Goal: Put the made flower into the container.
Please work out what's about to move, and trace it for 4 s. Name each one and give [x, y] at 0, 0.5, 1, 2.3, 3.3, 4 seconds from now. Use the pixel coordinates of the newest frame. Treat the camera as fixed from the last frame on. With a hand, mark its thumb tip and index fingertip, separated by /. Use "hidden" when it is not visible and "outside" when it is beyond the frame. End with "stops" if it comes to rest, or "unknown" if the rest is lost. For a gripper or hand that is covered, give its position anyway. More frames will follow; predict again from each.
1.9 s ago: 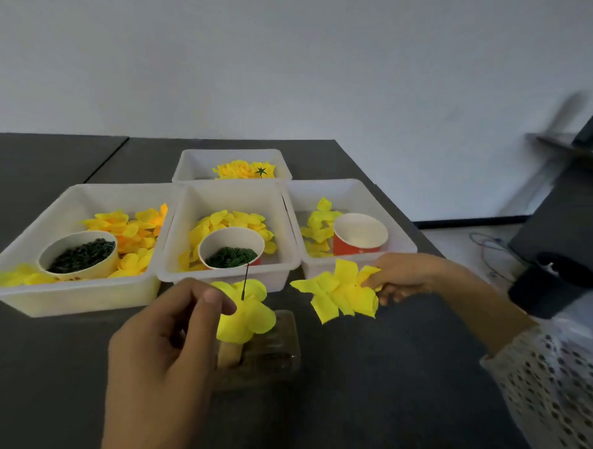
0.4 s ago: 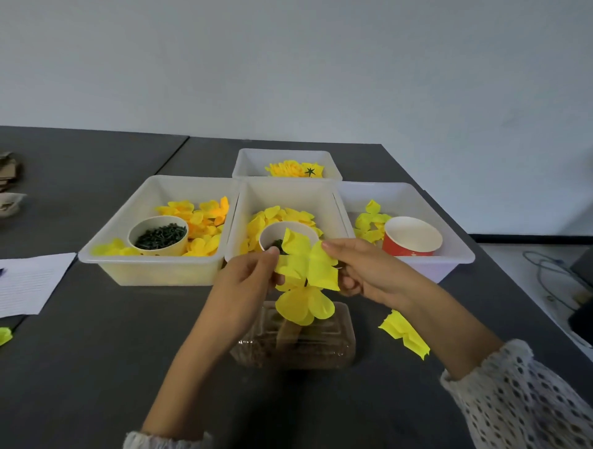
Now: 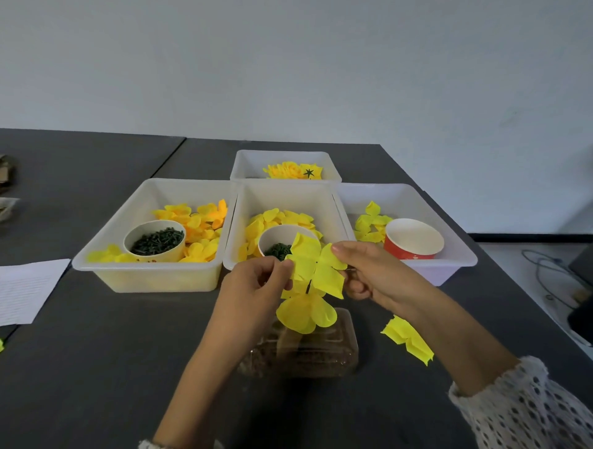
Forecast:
yellow four-lobed petal: [316, 265] [313, 264] [314, 262] [306, 299] [310, 298] hidden
yellow four-lobed petal: [408, 338] [408, 338] [408, 338] [408, 338] [415, 333] [340, 273]
left hand: [289, 257]/[287, 291] [287, 260]/[282, 296] [283, 257]/[284, 289] [279, 294]/[270, 325] [259, 283]/[269, 310] [333, 255]/[347, 285]
right hand: [328, 246]/[327, 266] [328, 253]/[330, 277] [330, 243]/[331, 269] [322, 281]/[334, 306] [421, 329]/[434, 340] [317, 301]/[316, 278]

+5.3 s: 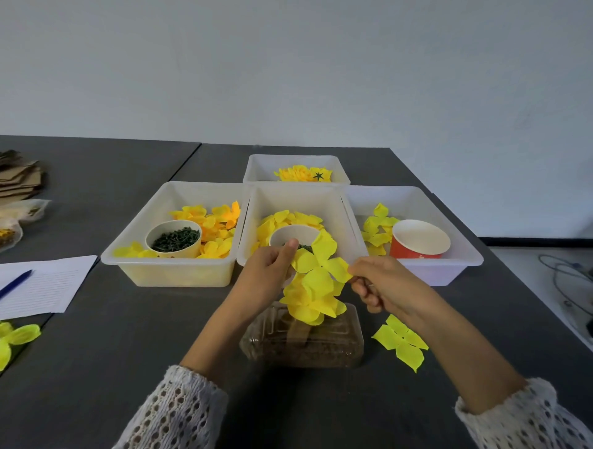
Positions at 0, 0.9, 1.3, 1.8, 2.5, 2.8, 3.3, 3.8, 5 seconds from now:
yellow four-lobed petal: [322, 265] [326, 255] [315, 290] [315, 290] hidden hidden hidden hidden hidden
yellow four-lobed petal: [402, 341] [402, 341] [402, 341] [402, 341] [366, 235] [323, 223] [328, 243] [323, 254] [322, 262]
left hand: [296, 239]/[279, 268] [302, 226]/[281, 256] [294, 265]/[275, 287] [263, 246]/[269, 273] [373, 210]/[368, 271] [326, 223]/[324, 256] [335, 248]/[339, 260] [299, 222]/[299, 250] [296, 246]/[289, 267]
right hand: [347, 269]/[352, 282] [351, 268]/[353, 284] [340, 302]/[346, 315] [416, 296]/[429, 305] [372, 247]/[382, 245] [335, 239]/[347, 205] [354, 249]/[354, 261] [340, 245]/[347, 264] [340, 256]/[345, 282]

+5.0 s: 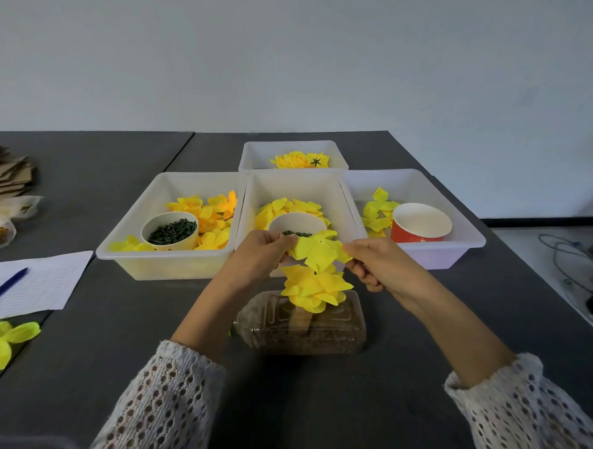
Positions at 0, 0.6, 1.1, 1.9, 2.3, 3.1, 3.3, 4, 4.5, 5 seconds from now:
yellow four-lobed petal: [321, 249] [317, 276] [317, 272] hidden hidden hidden hidden hidden hidden hidden
green star-shaped calyx: hidden hidden hidden hidden hidden hidden [419, 235] [327, 238] [321, 244] [317, 266]
left hand: [294, 233]/[288, 255] [288, 259]/[273, 282] [291, 244]/[276, 246] [328, 320]/[330, 271] [331, 315]/[332, 268] [332, 307]/[333, 263] [331, 307]/[332, 264] [328, 309]/[331, 265] [328, 308]/[331, 267] [328, 310]/[332, 270]
right hand: [340, 242]/[345, 268] [340, 267]/[348, 291] [392, 211]/[390, 235] [408, 217]/[405, 230] [416, 229]/[416, 234] [409, 231]/[405, 238] [411, 226]/[419, 229] [337, 236]/[333, 233] [327, 247]/[319, 237] [321, 246]/[317, 242]

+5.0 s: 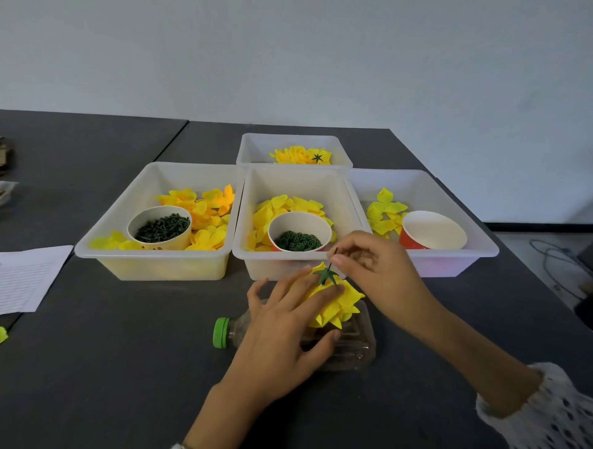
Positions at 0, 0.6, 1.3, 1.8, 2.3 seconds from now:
yellow fabric flower: [333, 298] [333, 298] [333, 298] [342, 214] [283, 285]
green star-shaped calyx: [327, 275] [324, 285] [321, 292] [353, 200] hidden
left hand: [338, 325]/[343, 280] [333, 346]/[344, 298] [340, 344]/[345, 305] [280, 304]/[285, 258] [256, 285]/[287, 255]
right hand: [332, 253]/[328, 248] [316, 275]/[321, 278] [313, 280]/[326, 288] [347, 189]/[344, 200] [301, 276]/[286, 261]

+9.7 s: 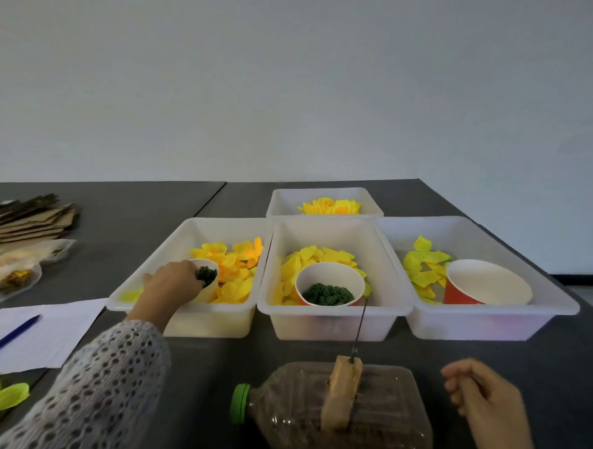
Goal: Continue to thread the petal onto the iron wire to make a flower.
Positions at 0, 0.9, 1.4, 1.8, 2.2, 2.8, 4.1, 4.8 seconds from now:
small dark green plastic flower core: hidden hidden [241, 214] [374, 262] [363, 281] [350, 342] [351, 348] [351, 348]
left hand: [200, 278]/[194, 275] [205, 253]/[201, 245] [245, 215]/[243, 209] [386, 276]/[386, 265] [381, 295]/[380, 283] [364, 361]/[365, 314] [232, 274]/[226, 270] [230, 298]/[239, 272]

